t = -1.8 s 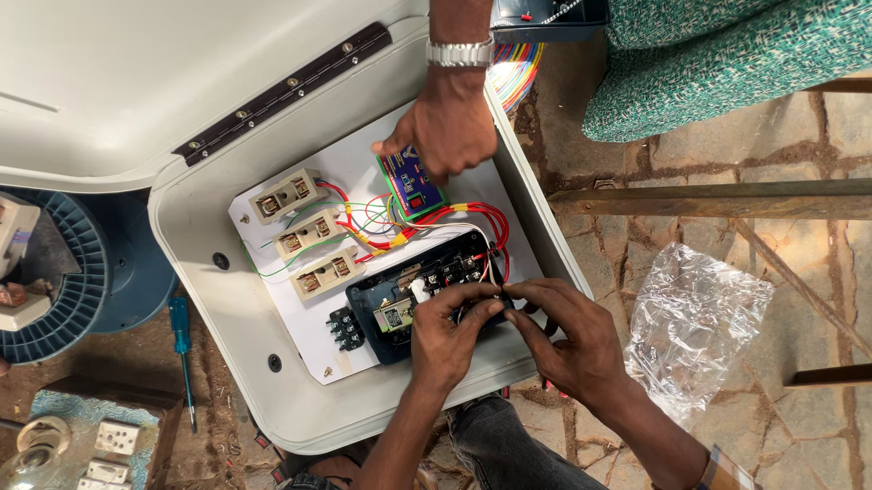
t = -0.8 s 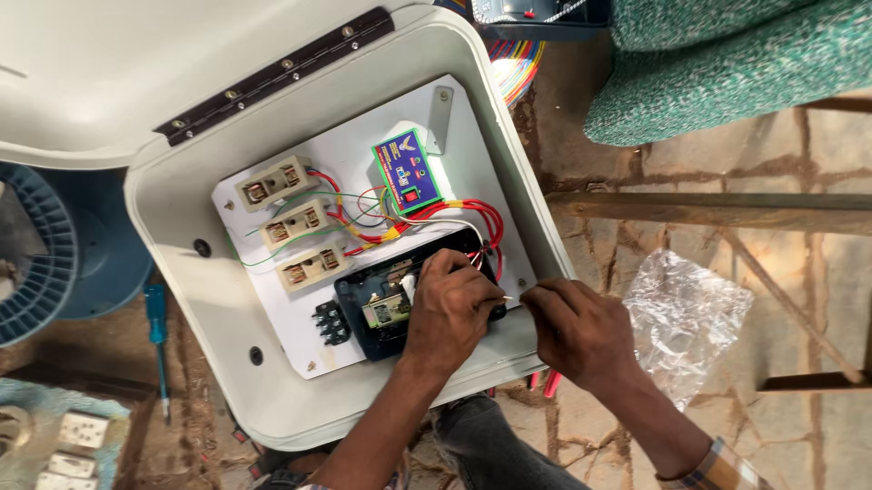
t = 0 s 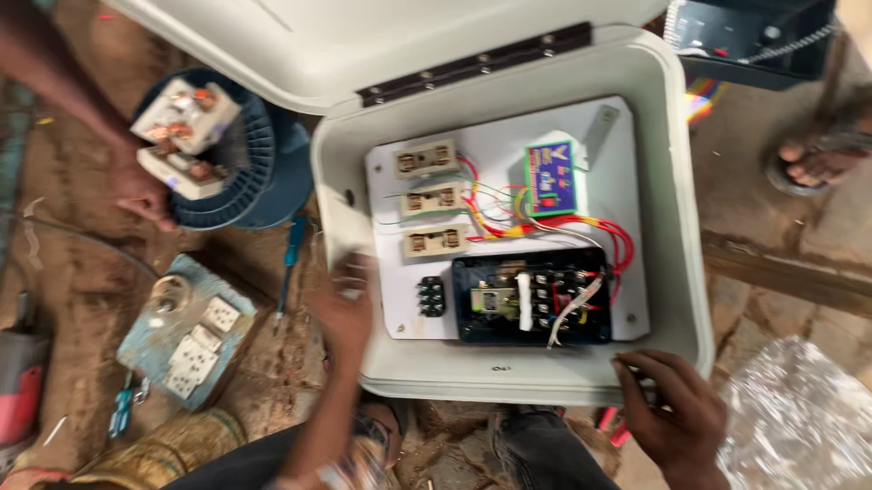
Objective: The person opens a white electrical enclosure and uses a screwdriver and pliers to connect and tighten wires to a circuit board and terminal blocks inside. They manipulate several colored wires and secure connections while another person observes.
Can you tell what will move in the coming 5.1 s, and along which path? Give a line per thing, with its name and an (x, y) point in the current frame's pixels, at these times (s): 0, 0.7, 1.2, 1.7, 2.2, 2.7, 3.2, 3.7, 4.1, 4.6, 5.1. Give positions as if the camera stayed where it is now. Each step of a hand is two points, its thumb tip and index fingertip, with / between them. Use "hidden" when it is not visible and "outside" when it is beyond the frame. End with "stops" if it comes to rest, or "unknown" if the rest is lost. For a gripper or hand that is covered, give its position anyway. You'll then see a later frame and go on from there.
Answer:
blue-handled screwdriver: (290, 264) (288, 272) hidden hidden outside (575, 464) (586, 389) (626, 267) (589, 271) (624, 249) (601, 249)
left hand: (372, 268)/(358, 254) (286, 296)/(293, 299) (425, 478)/(431, 465) unknown
right hand: (619, 362)/(627, 352) (593, 343)/(604, 329) unknown

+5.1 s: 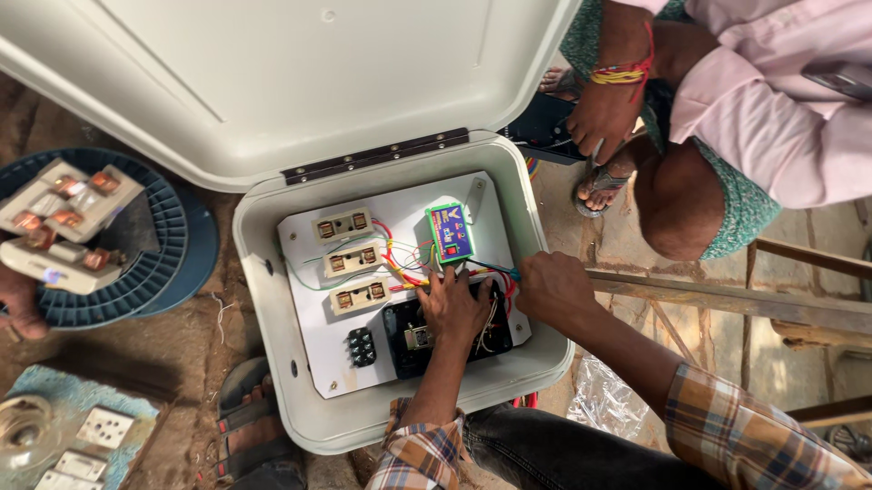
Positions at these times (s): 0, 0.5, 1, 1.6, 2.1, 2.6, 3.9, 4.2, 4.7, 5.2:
blue-handled screwdriver: (507, 271) (499, 276) (490, 268) (488, 271) (488, 270) (491, 273) (487, 262) stops
left hand: (487, 279)/(464, 275) (492, 288)/(458, 274) (505, 324)/(461, 271) (498, 322)/(459, 276) (499, 322)/(463, 276) (497, 322)/(458, 273) (425, 277)/(440, 259) (449, 271)/(455, 261) (475, 273)/(468, 264) (476, 272)/(469, 261)
right hand: (529, 288)/(532, 284) (521, 292)/(527, 290) (515, 276)/(511, 271) (506, 278)/(509, 268) (512, 284)/(523, 289) (507, 277)/(524, 293) (508, 261)/(511, 255) (518, 278)/(523, 282) (516, 267)/(518, 255) (518, 270)/(520, 260)

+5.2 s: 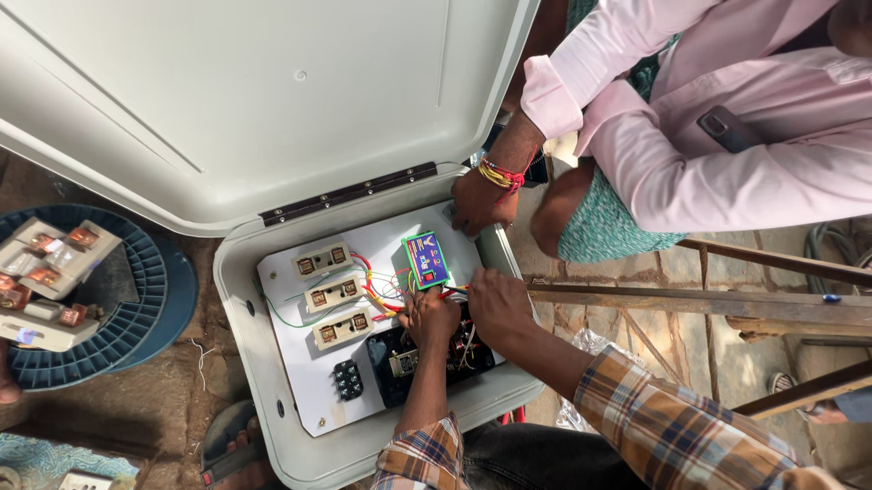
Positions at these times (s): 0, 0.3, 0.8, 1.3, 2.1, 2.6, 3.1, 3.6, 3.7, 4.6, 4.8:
blue-handled screwdriver: (459, 290) (492, 285) (546, 264) (587, 334) (569, 337) (567, 331) (494, 287) (436, 231) (432, 226) (431, 231) (412, 233)
left hand: (445, 300)/(439, 290) (446, 296)/(442, 287) (447, 288)/(438, 303) (447, 285)/(436, 294) (444, 281)/(439, 301) (448, 279)/(437, 297) (385, 296)/(397, 296) (438, 267)/(404, 254) (443, 270)/(394, 247) (438, 278)/(397, 244) (437, 278)/(400, 246)
right hand: (482, 297)/(484, 287) (516, 294)/(522, 286) (552, 283)/(568, 281) (590, 359)/(616, 360) (581, 367)/(613, 374) (575, 356)/(609, 380) (492, 299)/(519, 304) (437, 238)/(459, 227) (431, 234)/(455, 221) (431, 237)/(447, 232) (428, 225)/(436, 224)

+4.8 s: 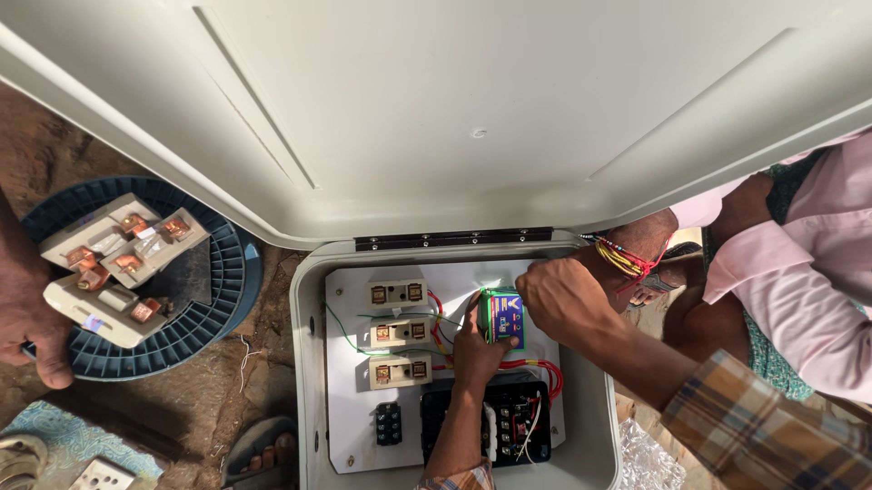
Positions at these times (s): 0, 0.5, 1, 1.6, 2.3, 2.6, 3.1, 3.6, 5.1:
blue-handled screwdriver: (512, 293) (513, 289) (501, 293) hidden hidden hidden (506, 297) hidden (485, 300)
left hand: (517, 339)/(481, 292) (515, 336)/(477, 290) (517, 337)/(481, 293) (517, 337)/(482, 299) (516, 340)/(477, 298) (512, 340)/(473, 294) (512, 339)/(472, 293) (508, 343)/(469, 299) (465, 299)/(475, 286)
right hand: (533, 290)/(543, 291) (522, 292)/(549, 276) (534, 303)/(533, 299) (520, 307)/(522, 302) (520, 305)/(528, 302) (525, 301)/(534, 297) (532, 320)/(536, 307) (519, 300)/(521, 302) (512, 297)/(518, 291)

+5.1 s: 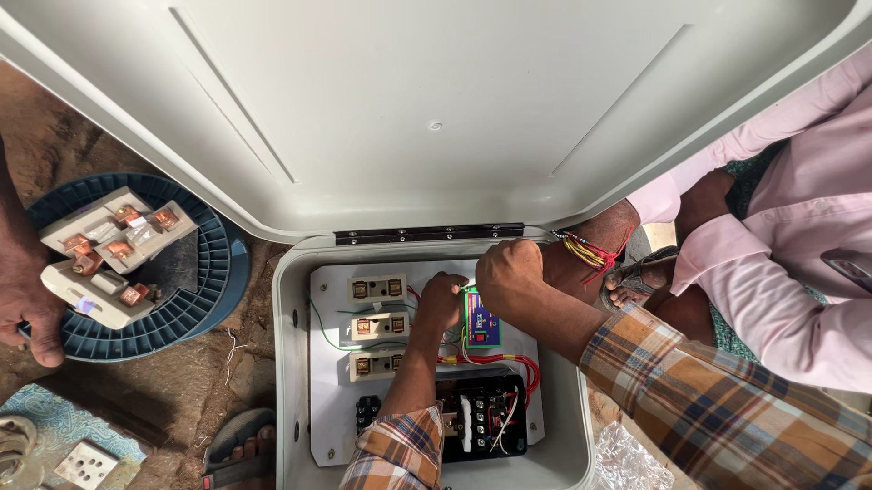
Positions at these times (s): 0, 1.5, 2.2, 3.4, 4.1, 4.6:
blue-handled screwdriver: (471, 289) hidden (562, 305) (598, 409) (518, 336) (515, 333)
blue and green control module: (480, 318) (480, 318) (480, 318) (501, 313) stops
left hand: (457, 293)/(467, 282) (460, 288)/(468, 277) (466, 294)/(467, 289) (500, 325)/(470, 327) (497, 327)/(478, 276) (497, 330)/(481, 282)
right hand: (497, 285)/(502, 280) (497, 285)/(503, 280) (568, 322)/(579, 306) (569, 416)/(591, 409) (516, 363)/(520, 335) (519, 359)/(528, 358)

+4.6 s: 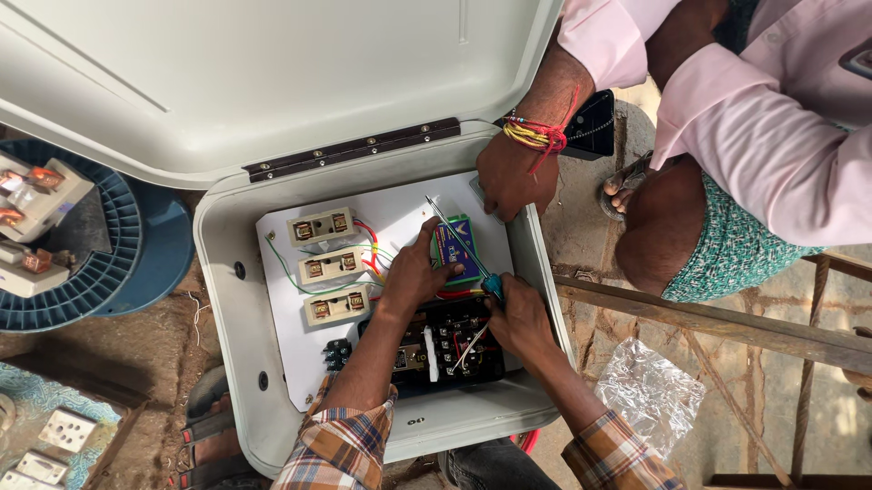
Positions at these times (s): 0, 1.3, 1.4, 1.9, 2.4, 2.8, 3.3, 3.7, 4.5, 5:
blue-handled screwdriver: (482, 269) (482, 270) (483, 269) (492, 270) (536, 300) (530, 342) (510, 359) (504, 363) (548, 366) (569, 365)
left hand: (462, 270)/(436, 220) (465, 272)/(439, 221) (466, 271)/(440, 220) (465, 270)/(441, 220) (410, 267)/(410, 247) (382, 281)/(390, 290) (389, 302)/(395, 292) (397, 310)/(402, 299) (471, 293)/(472, 288) (451, 273)/(413, 235)
right hand: (491, 299)/(501, 295) (488, 297)/(497, 295) (487, 300)/(498, 297) (488, 301)/(503, 293) (524, 318)/(514, 322) (532, 363)/(538, 359) (513, 383)/(519, 367) (509, 382)/(514, 356) (547, 386)/(557, 373) (571, 384)/(580, 370)

